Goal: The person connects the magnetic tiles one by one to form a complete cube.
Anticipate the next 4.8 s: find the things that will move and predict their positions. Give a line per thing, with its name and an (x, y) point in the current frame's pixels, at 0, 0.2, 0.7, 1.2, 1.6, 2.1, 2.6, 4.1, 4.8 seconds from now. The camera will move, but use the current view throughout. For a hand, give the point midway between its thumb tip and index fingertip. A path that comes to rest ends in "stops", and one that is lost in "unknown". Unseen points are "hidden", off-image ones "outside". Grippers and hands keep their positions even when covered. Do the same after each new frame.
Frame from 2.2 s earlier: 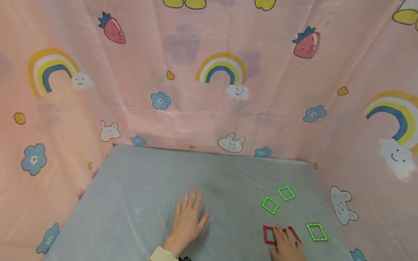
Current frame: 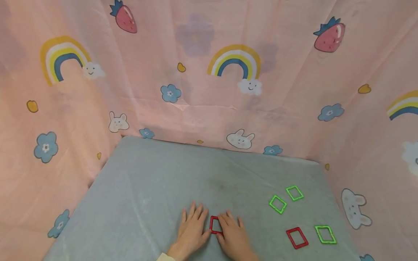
red square magnetic tile: (297, 238) (297, 238) (297, 237) (297, 237) (296, 237) (277, 230) (260, 225) (232, 222) (224, 224)
left hand: (215, 219) (216, 220) (224, 223) (223, 226) stops
right hand: (224, 224) (233, 225) (286, 230) (301, 240) (299, 242) (283, 232) (266, 226) (238, 222) (229, 223)

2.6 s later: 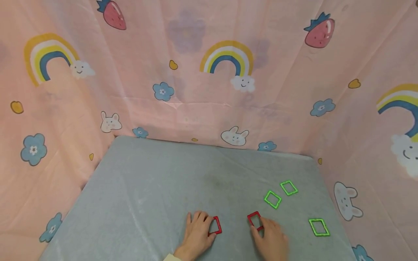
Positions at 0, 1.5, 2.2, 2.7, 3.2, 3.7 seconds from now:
red square magnetic tile: (255, 221) (228, 219) (220, 221) stops
left hand: (220, 226) (219, 224) (219, 224) (219, 223) (219, 218) (224, 215)
right hand: (261, 221) (234, 218) (225, 220) stops

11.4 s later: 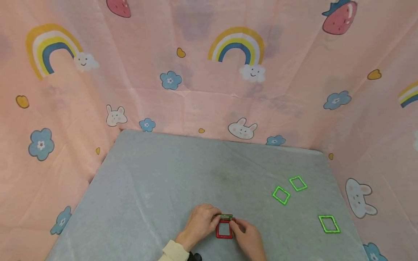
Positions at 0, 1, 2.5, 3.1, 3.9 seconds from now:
red square magnetic tile: (225, 217) hidden hidden (222, 232) (221, 232)
left hand: (226, 214) (238, 216) (236, 221) stops
right hand: (239, 219) (238, 219) (267, 220) (296, 224) (333, 229)

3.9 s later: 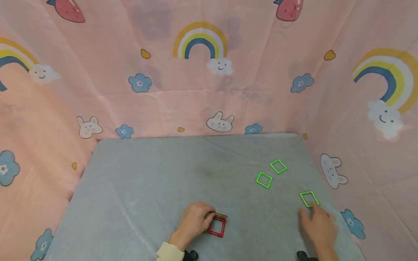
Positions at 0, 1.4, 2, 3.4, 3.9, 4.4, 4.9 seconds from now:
green square magnetic tile: (310, 199) (307, 200) (301, 204) (277, 210) (267, 212) (253, 213) (239, 216)
right hand: (312, 206) (313, 202) (307, 206) (283, 211) (273, 213) (259, 214) (246, 215)

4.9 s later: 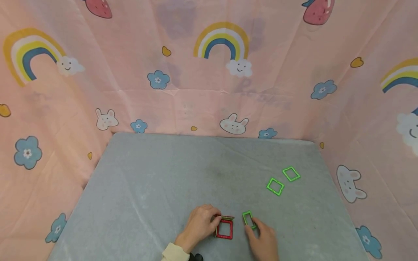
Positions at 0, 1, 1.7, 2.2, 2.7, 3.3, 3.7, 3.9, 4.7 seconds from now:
red square magnetic tile: (216, 230) (216, 230) (216, 231) (216, 232) (217, 232) hidden hidden hidden (220, 242)
green square magnetic tile: (249, 220) (237, 221) (234, 222) (235, 224) (234, 225) (234, 226) (233, 228) (232, 226) (231, 226)
left hand: (227, 216) (227, 216) (227, 216) (227, 216) (226, 216) (238, 218) (240, 220) (238, 219) (234, 217)
right hand: (256, 221) (245, 220) (240, 221) (240, 223) (238, 227) (238, 227) (237, 228) (237, 228) (243, 224)

